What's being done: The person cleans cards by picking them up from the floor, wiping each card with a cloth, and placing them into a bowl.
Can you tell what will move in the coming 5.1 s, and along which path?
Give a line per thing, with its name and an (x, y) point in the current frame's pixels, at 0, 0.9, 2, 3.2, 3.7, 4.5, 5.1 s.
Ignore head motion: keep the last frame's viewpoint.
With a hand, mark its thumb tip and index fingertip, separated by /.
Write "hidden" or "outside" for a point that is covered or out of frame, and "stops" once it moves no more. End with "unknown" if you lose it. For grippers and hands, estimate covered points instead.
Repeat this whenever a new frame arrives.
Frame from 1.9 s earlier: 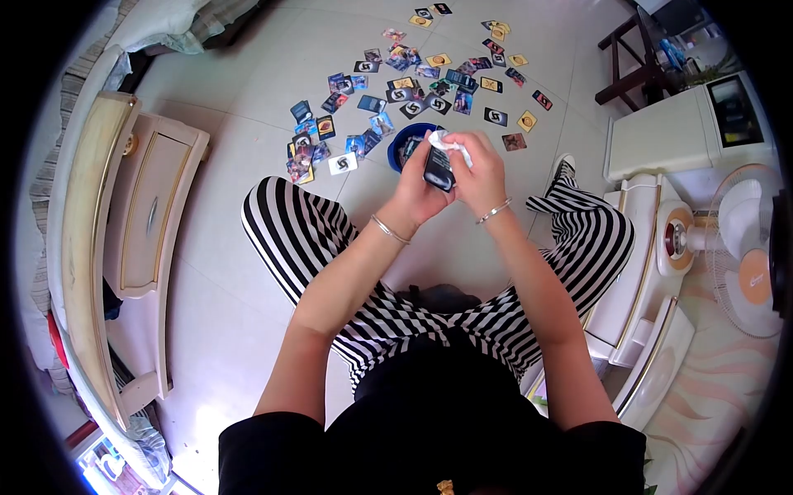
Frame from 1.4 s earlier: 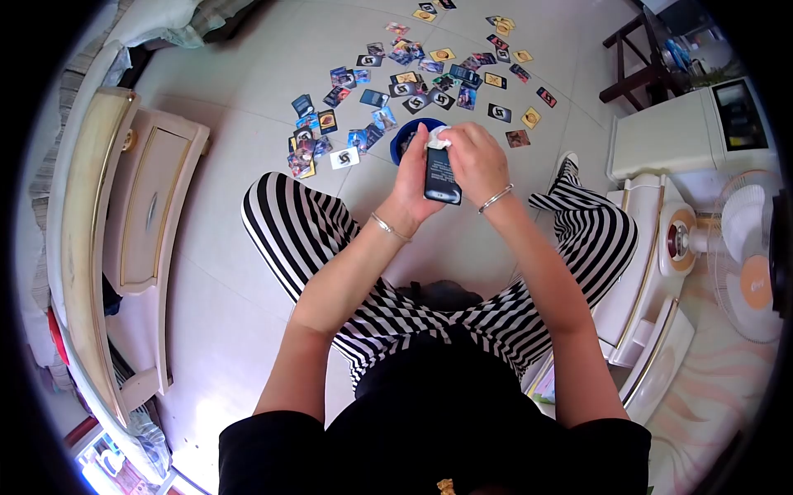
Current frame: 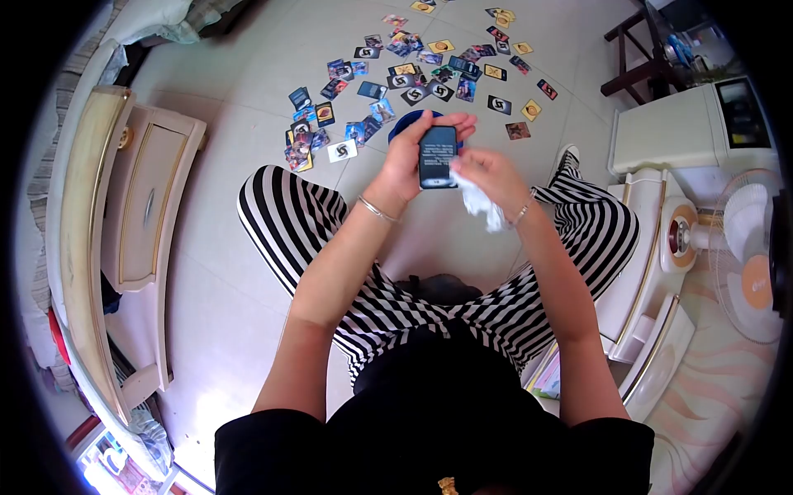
white cloth: (478, 200) (459, 178) (497, 151) (520, 142) (519, 130) (462, 128) (469, 119)
black swirl card with teal text side: (437, 157) (436, 144) (447, 122) (447, 122) hidden hidden hidden
brown holographic character card: (518, 130) (518, 130) (518, 130) (504, 119) (477, 126) (464, 123) (468, 116)
left hand: (427, 109)/(467, 117) (426, 154)/(424, 151) (484, 125)/(483, 127) (504, 107)/(507, 113) (467, 100)/(491, 102) (456, 100)/(484, 103) (456, 92)/(484, 93)
right hand: (455, 167)/(455, 178) (445, 156)/(445, 159) (498, 126)/(493, 133) (511, 120)/(508, 124) (521, 110)/(516, 103) (474, 125)/(470, 115) (479, 125)/(474, 116)

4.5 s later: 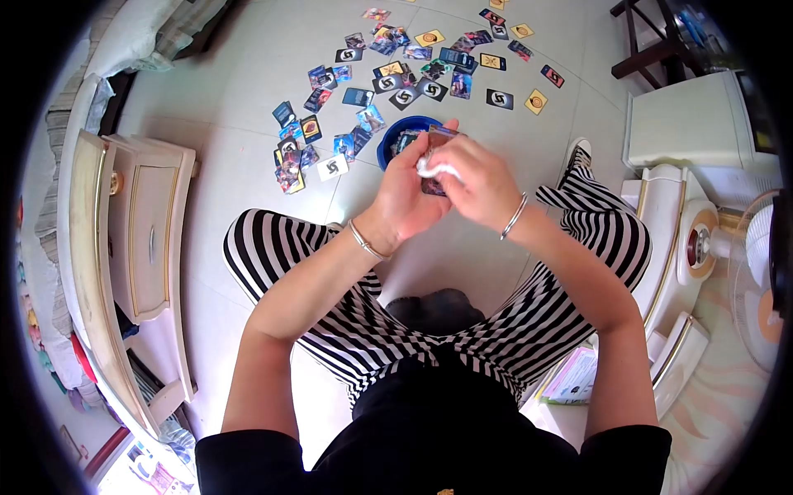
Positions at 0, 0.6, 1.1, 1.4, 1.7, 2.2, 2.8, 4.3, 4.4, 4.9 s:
white cloth: (435, 168) (443, 157) (454, 132) (458, 183) (499, 146) (453, 137) (451, 130) (441, 171) (433, 173) (433, 171)
brown holographic character card: (439, 161) (442, 152) (450, 161) (431, 144) (439, 143) (441, 156) (439, 141) (400, 129) (400, 145) (411, 149)
left hand: (426, 133)/(460, 134) (424, 123)/(459, 121) (433, 131)/(466, 132) (413, 118)/(443, 113) (428, 124)/(447, 116) (429, 120)/(462, 127) (417, 116)/(449, 109) (388, 138)/(388, 134) (390, 148)/(390, 144) (403, 155)/(401, 152)
right hand: (450, 162)/(443, 152) (457, 161)/(448, 153) (468, 139)/(462, 131) (462, 182)/(454, 171) (498, 124)/(487, 113) (460, 140)/(456, 129) (471, 135)/(463, 127) (416, 129)/(419, 135) (411, 140)/(413, 144) (420, 147)/(421, 152)

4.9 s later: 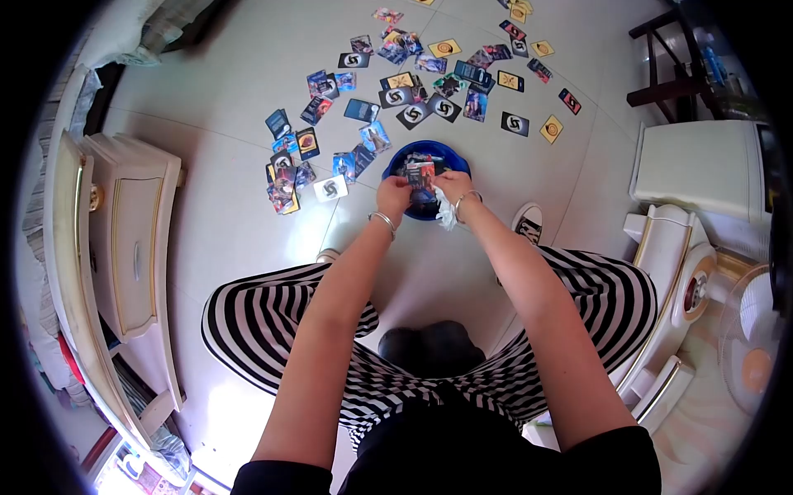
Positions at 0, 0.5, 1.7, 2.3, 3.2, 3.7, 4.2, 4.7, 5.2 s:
white cloth: (444, 207) (442, 208) (490, 134) (520, 142) (481, 178) (395, 230) (394, 222) (417, 211) (398, 201)
blue character card with black crest back: (476, 105) (476, 105) (479, 105) (493, 111) (417, 201) (405, 193) (404, 193) (402, 191) (412, 206)
left hand: (411, 186)/(409, 182) (411, 187)/(403, 179) (475, 107)/(474, 107) (491, 110)/(487, 114) (377, 163)/(436, 161) (366, 156)/(420, 139) (371, 159)/(421, 137) (367, 154)/(413, 138) (377, 156)/(432, 143)
right hand: (431, 179)/(431, 184) (429, 178)/(435, 181) (486, 108)/(487, 117) (503, 111)/(507, 122) (461, 115)/(454, 114) (416, 227)/(401, 227) (422, 214)/(405, 215) (445, 206)/(432, 205) (428, 199)/(411, 197)

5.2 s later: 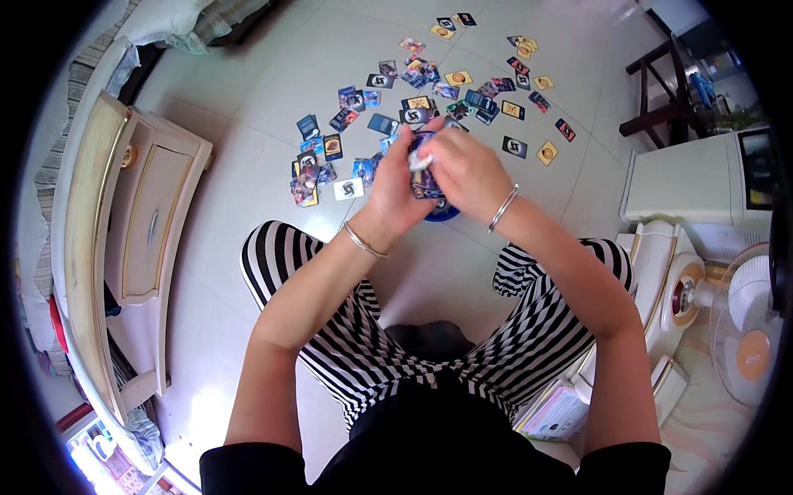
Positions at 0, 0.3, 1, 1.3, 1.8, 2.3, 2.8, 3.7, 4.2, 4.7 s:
white cloth: (420, 158) (438, 145) (472, 176) (455, 167) (414, 179) (427, 144) (423, 153) (409, 193) (424, 173) (475, 217)
blue character card with black crest back: (429, 166) (435, 170) (423, 150) (426, 152) (418, 163) (433, 169) (430, 169) (411, 153) (413, 153) (415, 160)
left hand: (409, 126)/(446, 123) (412, 129)/(452, 126) (399, 115)/(434, 117) (424, 125)/(448, 138) (393, 119)/(440, 123) (406, 120)/(450, 130) (410, 120)/(451, 127) (379, 109)/(429, 112) (381, 106)/(426, 105) (380, 105)/(438, 112)
right hand: (441, 160)/(430, 155) (455, 151)/(446, 146) (461, 143)/(452, 136) (443, 147)/(440, 139) (436, 179)/(424, 175) (444, 146)/(437, 139) (442, 156)/(431, 146) (428, 191)/(420, 186) (440, 171)/(432, 167) (437, 170)/(441, 186)

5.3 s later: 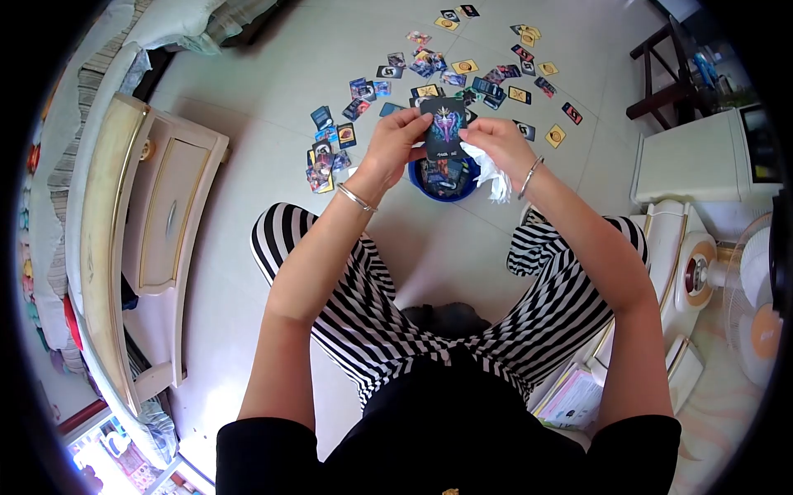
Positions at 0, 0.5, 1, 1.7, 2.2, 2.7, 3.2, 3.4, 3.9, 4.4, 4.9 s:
white cloth: (489, 172) (476, 186) (472, 197) (474, 132) (482, 131) (482, 127) (496, 162) (492, 144) (438, 138) (433, 151) (436, 158)
blue character card with black crest back: (444, 129) (447, 165) (448, 179) (449, 176) (449, 176) (449, 176) (449, 176) hidden hidden hidden hidden
black swirl card with teal text side: (463, 112) (463, 112) (463, 112) (463, 112) (462, 117) (465, 103) (449, 103) (438, 128) (439, 134) (442, 133) (435, 131)
left hand: (427, 112)/(438, 115) (442, 161)/(442, 155) (439, 179)/(438, 174) (452, 110)/(453, 107) (453, 116)/(456, 116) (466, 104)/(466, 105) (437, 69)/(467, 83) (415, 94)/(459, 103) (418, 109)/(454, 116) (421, 111)/(456, 113) (416, 105)/(448, 108)
right hand: (460, 132)/(463, 142) (456, 163)/(456, 167) (462, 176)/(465, 179) (465, 109)/(461, 114) (472, 113)/(477, 112) (466, 108)/(469, 115) (456, 127)/(460, 133) (485, 107)/(473, 106) (444, 142)/(439, 132) (445, 153)/(438, 148) (454, 151)/(448, 148)

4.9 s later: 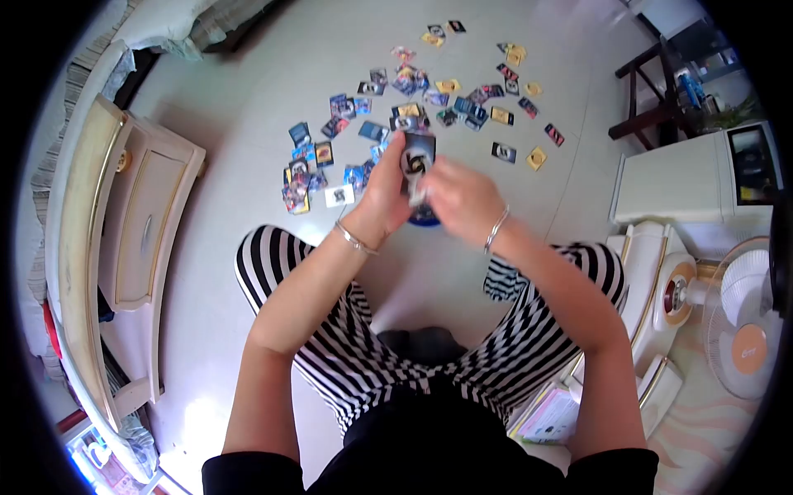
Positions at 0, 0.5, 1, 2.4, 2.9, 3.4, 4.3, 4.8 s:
white cloth: (418, 196) (429, 193) (448, 159) (424, 177) (427, 171) (409, 213) (452, 211) (458, 200)
black swirl card with teal text side: (418, 163) (409, 157) (418, 167) (409, 166) (411, 169) (401, 166) (401, 165) (420, 152)
left hand: (399, 136)/(432, 141) (386, 130)/(423, 136) (418, 140)/(437, 156) (388, 132)/(427, 128) (391, 133)/(429, 132) (376, 129)/(419, 132) (390, 131)/(418, 125) (408, 152)/(413, 148)
right hand: (437, 189)/(431, 185) (431, 198)/(423, 191) (443, 135)/(439, 128) (434, 174)/(427, 168) (436, 166)/(431, 159) (418, 204)/(408, 201) (426, 165)/(429, 186) (434, 160)/(436, 169)

